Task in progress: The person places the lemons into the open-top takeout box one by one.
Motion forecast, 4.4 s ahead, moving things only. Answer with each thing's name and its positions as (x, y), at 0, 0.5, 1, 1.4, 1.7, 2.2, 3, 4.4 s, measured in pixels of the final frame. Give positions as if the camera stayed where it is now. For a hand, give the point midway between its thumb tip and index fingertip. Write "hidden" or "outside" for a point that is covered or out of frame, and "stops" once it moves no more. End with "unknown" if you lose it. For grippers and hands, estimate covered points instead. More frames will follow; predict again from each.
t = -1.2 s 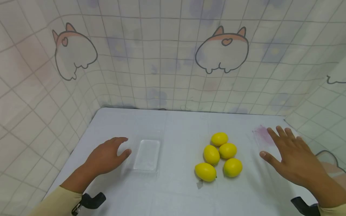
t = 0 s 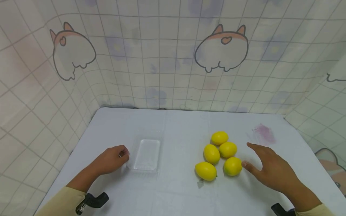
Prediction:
yellow lemon: (233, 166) (233, 166) (233, 166) (233, 166) (233, 166) (233, 166) (234, 166) (226, 153)
right hand: (241, 152) (235, 159) (231, 164) (231, 164) (231, 163) (230, 164) (231, 164) (226, 150)

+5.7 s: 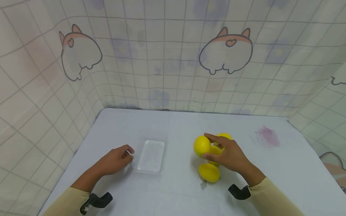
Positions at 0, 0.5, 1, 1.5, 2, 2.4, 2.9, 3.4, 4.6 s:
yellow lemon: (202, 146) (190, 147) (181, 147) (171, 149) (164, 150) (159, 152) (149, 155) (145, 157) (144, 161)
right hand: (202, 144) (191, 144) (181, 145) (172, 147) (165, 147) (160, 149) (150, 152) (145, 153) (144, 156)

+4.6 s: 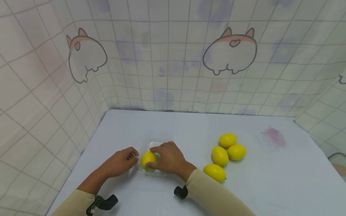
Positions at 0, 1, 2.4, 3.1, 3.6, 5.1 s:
right hand: (149, 156) (163, 151) (217, 145) (233, 145) (234, 149) (232, 150)

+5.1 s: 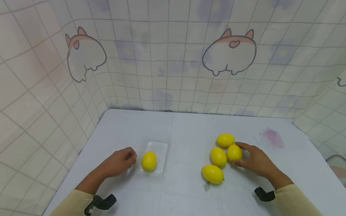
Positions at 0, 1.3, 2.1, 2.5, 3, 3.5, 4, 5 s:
yellow lemon: (234, 154) (215, 148) (197, 148) (189, 148) (179, 150) (172, 152) (166, 154) (158, 158)
right hand: (231, 151) (213, 145) (196, 146) (188, 146) (179, 148) (172, 150) (166, 151) (159, 155)

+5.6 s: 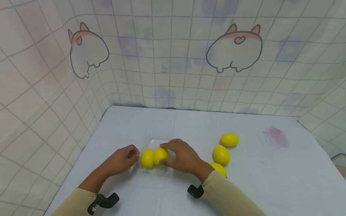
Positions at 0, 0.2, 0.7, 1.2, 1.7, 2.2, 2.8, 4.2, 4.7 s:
right hand: (161, 152) (162, 154) (162, 154) (162, 155) (162, 154) (166, 151) (186, 146) (220, 150) (223, 152)

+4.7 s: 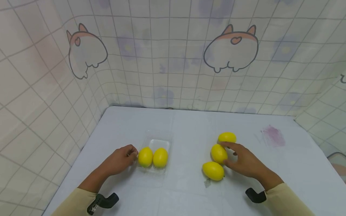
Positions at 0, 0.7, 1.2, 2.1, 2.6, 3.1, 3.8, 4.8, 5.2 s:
yellow lemon: (219, 154) (219, 154) (218, 154) (207, 141) (195, 138) (186, 137) (177, 136) (161, 138) (157, 138)
right hand: (220, 151) (216, 151) (215, 151) (204, 138) (194, 136) (184, 135) (176, 135) (160, 136) (156, 136)

